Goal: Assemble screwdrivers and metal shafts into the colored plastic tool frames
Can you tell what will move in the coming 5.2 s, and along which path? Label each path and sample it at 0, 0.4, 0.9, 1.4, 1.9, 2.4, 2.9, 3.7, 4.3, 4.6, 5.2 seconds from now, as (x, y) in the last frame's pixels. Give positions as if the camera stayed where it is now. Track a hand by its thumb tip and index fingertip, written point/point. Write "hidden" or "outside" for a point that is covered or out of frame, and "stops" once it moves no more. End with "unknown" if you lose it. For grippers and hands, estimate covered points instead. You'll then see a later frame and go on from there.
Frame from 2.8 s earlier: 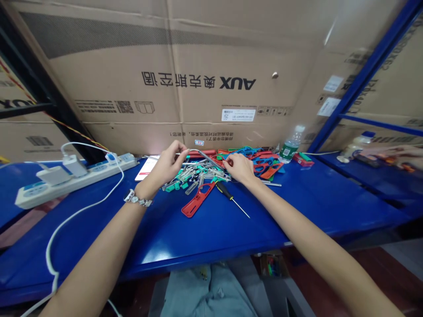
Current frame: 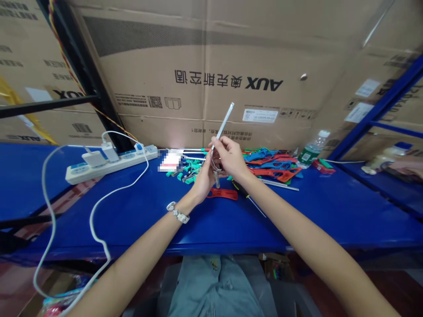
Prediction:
red plastic tool frame: (222, 194) (222, 194) (222, 194) (222, 194) (222, 194) (222, 194) (222, 194) (217, 197) (218, 190) (215, 194) (211, 198)
flexible silver metal shaft: (222, 128) (195, 135) (197, 138) (187, 153) (192, 156) (183, 172) (191, 182) (187, 188) (186, 189) (184, 187) (179, 195)
left hand: (213, 151)/(224, 151) (205, 135)/(211, 140) (203, 129)/(205, 135) (197, 141)/(195, 155) (194, 149)/(196, 153) (187, 161)/(184, 166) (190, 173)/(183, 181) (217, 196)/(219, 197) (216, 194)/(212, 196) (210, 192)/(207, 193) (204, 195)/(204, 196)
right hand: (209, 134)/(212, 148) (199, 152)/(204, 161) (207, 178)/(210, 170) (218, 182)/(215, 169) (218, 180)/(220, 188) (221, 188)/(222, 184) (220, 192)/(218, 188) (220, 182)/(217, 181) (220, 186)/(222, 183) (219, 187)/(217, 185) (215, 190)/(216, 188)

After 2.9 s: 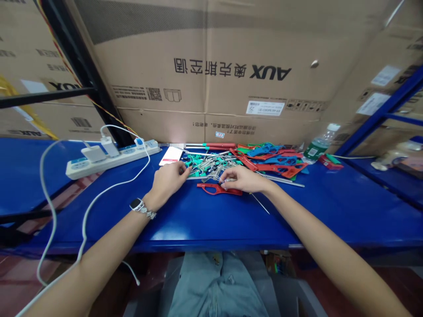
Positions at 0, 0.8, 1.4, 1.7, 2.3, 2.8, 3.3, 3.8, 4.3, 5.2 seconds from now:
red plastic tool frame: (220, 189) (218, 194) (219, 187) (217, 190) (213, 194) (211, 190) (213, 186) stops
flexible silver metal shaft: (192, 178) (188, 184) (187, 185) (185, 183) (180, 190) (178, 193) (176, 183) (178, 190) (178, 186) (177, 185)
left hand: (191, 169)/(184, 177) (219, 192)/(220, 193) (218, 190)/(213, 192) (212, 188)/(209, 189) (206, 191)/(205, 192) (202, 185)/(200, 187) (204, 185)/(204, 187) (212, 184)/(209, 187) stops
right hand: (221, 188)/(220, 184) (222, 178)/(218, 177) (221, 182)/(224, 178) (221, 183)/(218, 181) (217, 186)/(217, 184) (217, 186)/(217, 183) (219, 182)/(216, 177) stops

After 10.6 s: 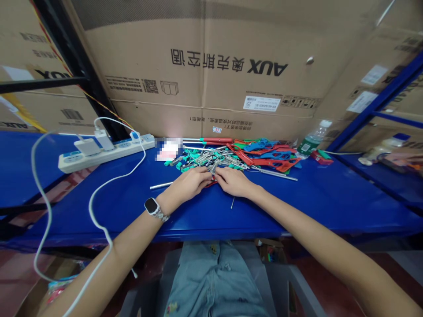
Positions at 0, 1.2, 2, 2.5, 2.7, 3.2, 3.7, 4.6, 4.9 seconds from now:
left hand: (209, 179)/(209, 185) (211, 180)/(210, 184) (212, 183)/(212, 177) (213, 184)/(215, 179) (213, 184)/(212, 183) (213, 182)/(209, 185) (211, 181)/(210, 185) (209, 190)/(211, 189) (210, 189)/(210, 190)

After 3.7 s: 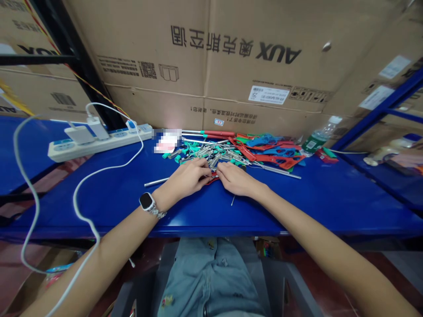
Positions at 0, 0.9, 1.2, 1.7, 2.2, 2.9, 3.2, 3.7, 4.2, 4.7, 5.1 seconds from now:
left hand: (211, 176)/(209, 180) (208, 185)/(210, 184) (210, 184)/(209, 186) (211, 183)/(215, 176) (212, 184)/(214, 179) (211, 177)/(211, 184) stops

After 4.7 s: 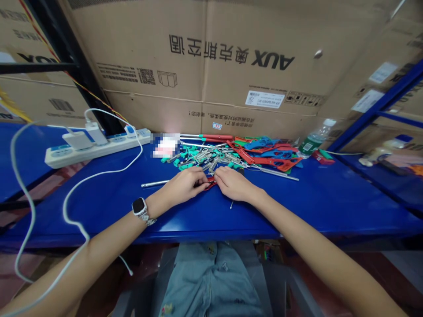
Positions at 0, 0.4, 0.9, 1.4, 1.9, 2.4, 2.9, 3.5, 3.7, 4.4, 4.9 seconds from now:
flexible silver metal shaft: (169, 181) (168, 182) (170, 182) (170, 181) (170, 182) (170, 182) (170, 181) (174, 177) (175, 172) (173, 172) (172, 172)
left hand: (208, 183)/(206, 187) (209, 183)/(205, 187) (209, 184)/(205, 188) (209, 183)/(212, 180) (211, 183)/(209, 183) (212, 186)/(208, 186) (209, 188)/(206, 185) (205, 186)/(206, 184) (204, 185)/(207, 181) (207, 183)/(205, 176) (206, 184)/(205, 175)
right hand: (214, 177)/(216, 182) (215, 176)/(215, 182) (213, 177)/(215, 182) (214, 177)/(215, 182) (213, 178)/(215, 182) (213, 179)/(214, 181) (218, 174)/(213, 178) (210, 186)/(214, 177) (210, 184)/(213, 179) (218, 177)/(211, 174) (220, 174)/(213, 172)

